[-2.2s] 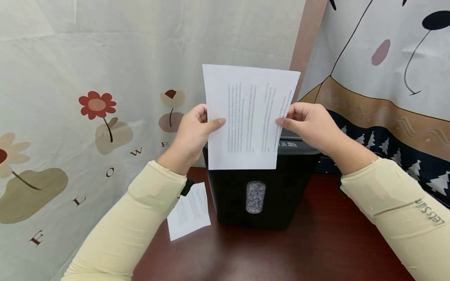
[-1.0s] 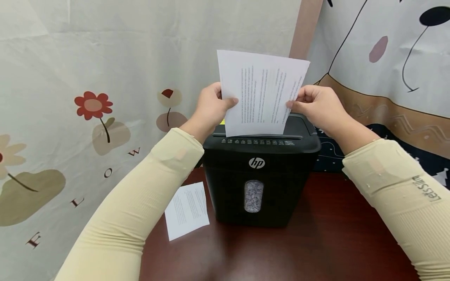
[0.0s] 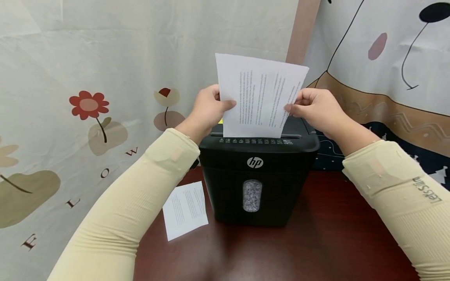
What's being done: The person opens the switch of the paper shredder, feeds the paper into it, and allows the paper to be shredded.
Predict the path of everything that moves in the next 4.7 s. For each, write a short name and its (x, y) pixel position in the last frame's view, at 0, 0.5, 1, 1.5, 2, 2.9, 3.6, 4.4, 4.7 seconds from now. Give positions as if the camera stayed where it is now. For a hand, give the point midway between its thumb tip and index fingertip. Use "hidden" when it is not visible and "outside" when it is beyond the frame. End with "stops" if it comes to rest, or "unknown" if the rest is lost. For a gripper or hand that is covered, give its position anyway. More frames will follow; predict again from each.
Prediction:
printed white paper sheet: (257, 98) (258, 101) (257, 104) (256, 107) (255, 108) (251, 111) (250, 122) (249, 132) (248, 135)
left hand: (230, 98) (230, 103) (231, 107) (230, 108) (230, 108) (223, 110) (219, 120) (217, 127) (216, 128)
right hand: (280, 109) (279, 112) (277, 116) (277, 117) (275, 116) (271, 118) (272, 124) (271, 130) (270, 132)

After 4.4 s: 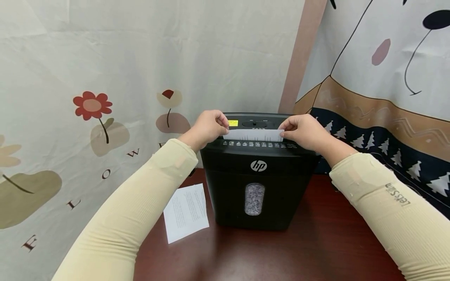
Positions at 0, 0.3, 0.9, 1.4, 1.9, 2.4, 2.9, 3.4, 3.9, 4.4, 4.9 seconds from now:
left hand: (221, 129) (220, 130) (219, 129) (205, 129) (178, 135) (162, 154) (154, 168) (152, 178) (152, 193) (158, 205) (161, 212)
right hand: (275, 133) (274, 135) (275, 137) (277, 140) (285, 145) (291, 152) (295, 157) stops

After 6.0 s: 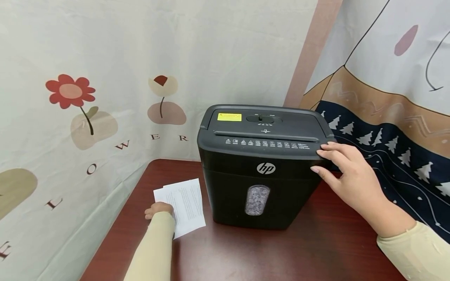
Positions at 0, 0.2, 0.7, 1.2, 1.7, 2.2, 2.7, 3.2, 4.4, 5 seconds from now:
printed white paper sheet: (181, 208) (182, 208) (182, 208) (182, 210) (181, 211) (180, 212) (178, 212) (173, 208) (161, 201) (164, 198)
left hand: (154, 212) (153, 211) (153, 211) (152, 211) (151, 212) (153, 216) (152, 219) (147, 217) (131, 208) (133, 202)

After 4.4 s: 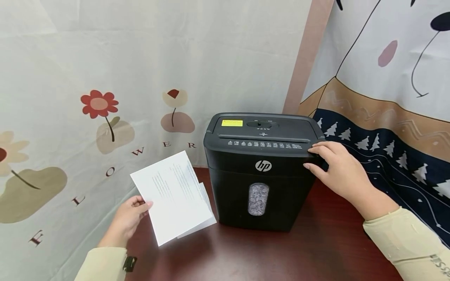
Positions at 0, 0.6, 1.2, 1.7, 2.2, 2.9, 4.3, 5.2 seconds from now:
printed white paper sheet: (172, 196) (175, 190) (205, 183) (229, 172) (250, 155) (266, 122) (269, 94) (266, 99)
left hand: (146, 202) (148, 194) (174, 182) (195, 171) (209, 156) (223, 127) (231, 97) (230, 99)
right hand: (303, 159) (304, 160) (299, 157) (288, 157) (277, 158) (292, 133) (291, 108) (286, 112)

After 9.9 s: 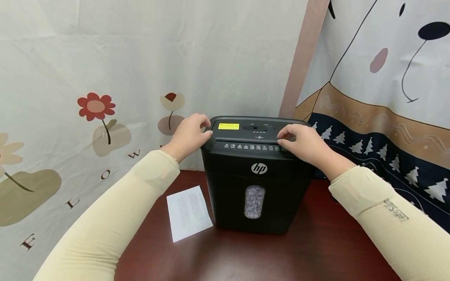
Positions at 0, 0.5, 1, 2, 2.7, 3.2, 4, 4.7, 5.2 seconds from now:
left hand: (204, 130) (186, 134) (175, 145) (162, 166) (162, 184) (163, 199) (165, 211) (165, 213) (165, 214)
right hand: (273, 140) (279, 142) (288, 149) (299, 162) stops

